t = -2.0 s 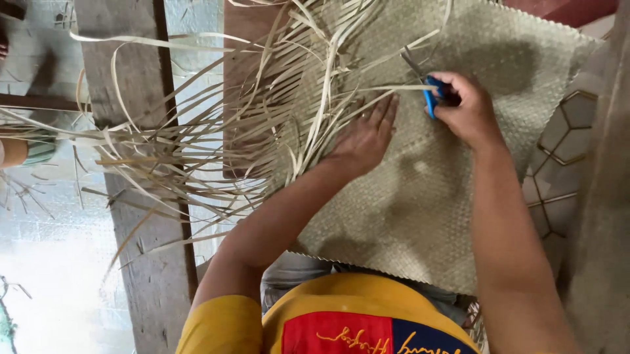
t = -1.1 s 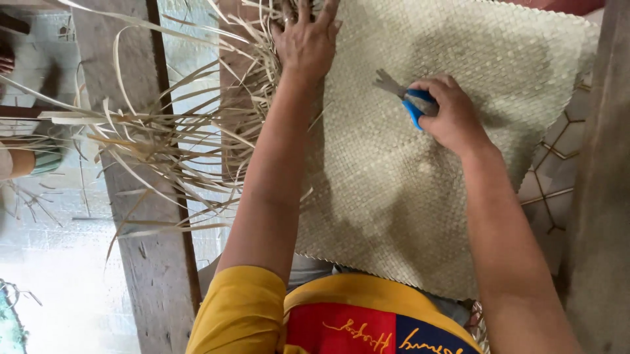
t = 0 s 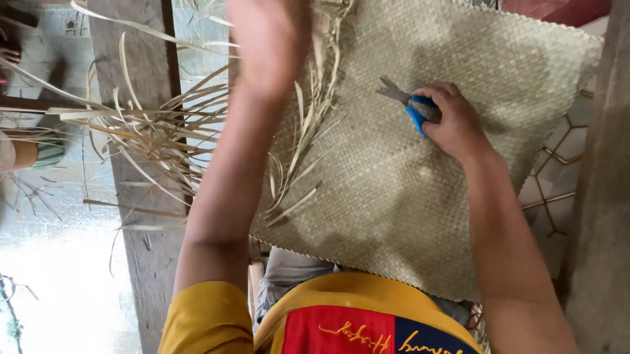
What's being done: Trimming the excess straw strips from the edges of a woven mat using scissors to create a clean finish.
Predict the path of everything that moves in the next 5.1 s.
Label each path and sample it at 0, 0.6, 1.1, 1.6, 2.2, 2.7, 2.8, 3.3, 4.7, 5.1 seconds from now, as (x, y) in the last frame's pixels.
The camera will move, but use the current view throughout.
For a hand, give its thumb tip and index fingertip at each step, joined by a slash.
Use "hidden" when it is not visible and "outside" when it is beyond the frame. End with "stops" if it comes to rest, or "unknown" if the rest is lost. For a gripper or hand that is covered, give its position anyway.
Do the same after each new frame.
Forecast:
left hand: (329, 27)/(339, 1) (373, 104)/(369, 70) (328, 16)/outside (349, 9)/outside outside/(340, 1) (338, 5)/(347, 7) outside/(367, 4) (411, 4)/outside outside (378, 70)/(386, 46)

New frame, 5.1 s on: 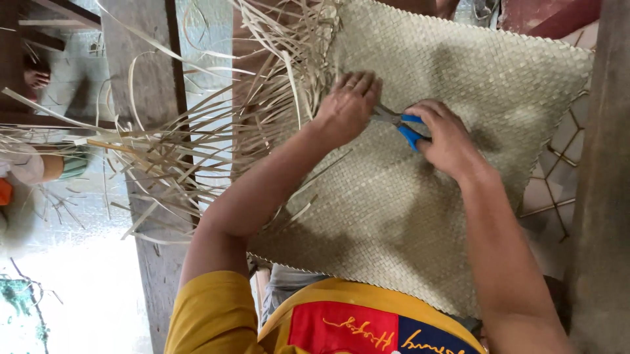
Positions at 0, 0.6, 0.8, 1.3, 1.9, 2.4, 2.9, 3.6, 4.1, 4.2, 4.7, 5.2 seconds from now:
blue-handled scissors: (401, 121) (402, 128) (399, 135) (398, 138) (404, 145) (400, 145) (419, 70) (379, 46) (384, 38) (384, 39) (385, 40) (389, 34)
left hand: (365, 89)/(371, 66) (332, 62)/(338, 52) (338, 59)/(339, 47) (343, 56)/(340, 36) (387, 97)/(399, 76) (335, 41)/(336, 24) (331, 32)/(334, 15) (334, 12)/(326, 8) (309, 4)/(310, 5) (304, 4)/(307, 5) (362, 71)/(391, 60) (331, 26)/(340, 10)
right hand: (417, 141)/(406, 113) (423, 146)/(406, 121) (422, 152)/(404, 126) (425, 155)/(404, 127) (425, 161)/(403, 132) (428, 159)/(404, 135) (426, 90)/(414, 77) (390, 64)/(384, 41) (391, 63)/(386, 35) (392, 64)/(387, 35) (396, 62)/(389, 33) (392, 62)/(394, 35)

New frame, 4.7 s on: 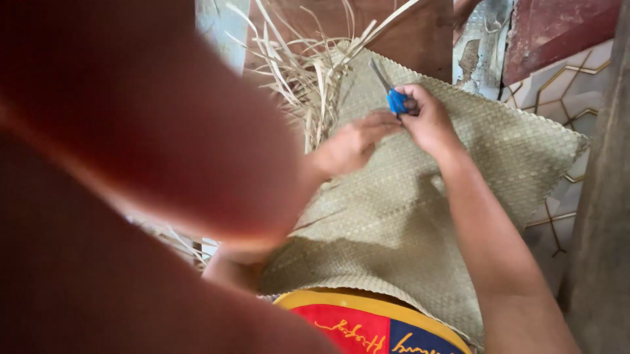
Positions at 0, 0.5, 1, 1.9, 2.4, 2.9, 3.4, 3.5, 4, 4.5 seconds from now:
blue-handled scissors: (392, 93) (396, 91) (394, 82) (372, 67) (370, 66) (372, 67) (392, 84) (393, 84) (392, 75) (375, 63)
woven straw mat with loose strips: (396, 208) (396, 208) (393, 205) (386, 197) (387, 196) (387, 195) (387, 196) (388, 196) (386, 196) (385, 192)
left hand: (367, 130)/(395, 125) (341, 79)/(351, 67) (338, 65)/(343, 67) (333, 61)/(336, 63) (332, 61)/(334, 62) (326, 52)/(329, 54) (346, 67)/(347, 64) (345, 78)/(346, 76) (338, 67)/(344, 69) (325, 68)/(334, 67)
right hand: (401, 115)/(396, 88) (397, 117)/(401, 92) (420, 88)/(402, 68) (399, 76)/(376, 58) (397, 74)/(373, 59) (397, 80)/(375, 66) (422, 91)/(396, 74) (420, 91)/(395, 72) (415, 87)/(395, 65) (399, 72)/(378, 51)

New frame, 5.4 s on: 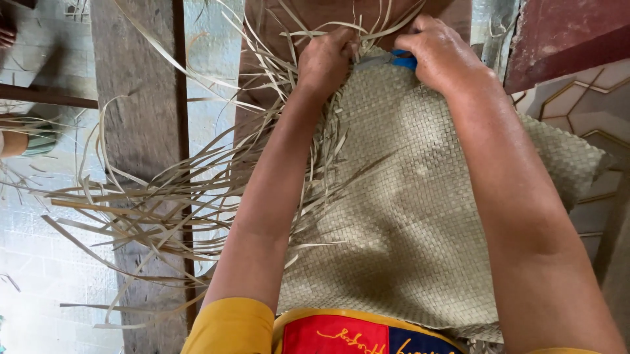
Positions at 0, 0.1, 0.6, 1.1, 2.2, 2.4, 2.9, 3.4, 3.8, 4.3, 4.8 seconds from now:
blue-handled scissors: (393, 58) (392, 58) (415, 66) (454, 84) (451, 94) (449, 92) (434, 64) (430, 77) (430, 77) (409, 56) (393, 50)
left hand: (351, 44)/(355, 46) (350, 44)/(353, 47) (336, 40)/(342, 45) (352, 58)/(361, 51) (336, 66)/(341, 51) (357, 62)/(359, 65) (365, 81)/(366, 78) (356, 62)/(357, 67) (348, 68)/(364, 60) (350, 73)/(357, 76) (357, 76)/(359, 73)
right hand: (416, 66)/(392, 41) (417, 67)/(393, 42) (442, 81)/(415, 63) (471, 111)/(462, 76) (465, 115)/(458, 86) (463, 114)/(455, 87) (447, 89)/(442, 57) (445, 97)/(436, 71) (444, 98)/(436, 70) (442, 67)/(413, 47) (423, 58)/(395, 41)

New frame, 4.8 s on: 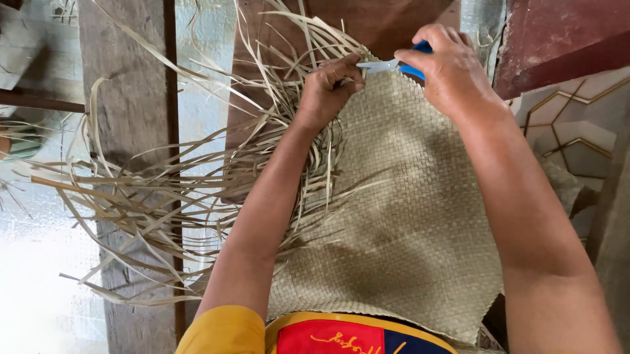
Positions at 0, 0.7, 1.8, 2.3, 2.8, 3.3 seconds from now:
blue-handled scissors: (398, 64) (400, 70) (484, 121) (484, 123) (478, 117) (402, 105)
woven straw mat with loose strips: (384, 210) (383, 211) (377, 222) (374, 218) stops
left hand: (359, 85)/(362, 84) (361, 88)/(364, 88) (452, 118)/(462, 81) (393, 105)/(357, 59) (379, 64)/(384, 39) (365, 53)/(368, 58)
right hand: (426, 74)/(400, 55) (414, 89)/(408, 59) (486, 130)/(487, 100) (490, 151)/(488, 116) (480, 123)/(481, 113) (415, 123)/(408, 97)

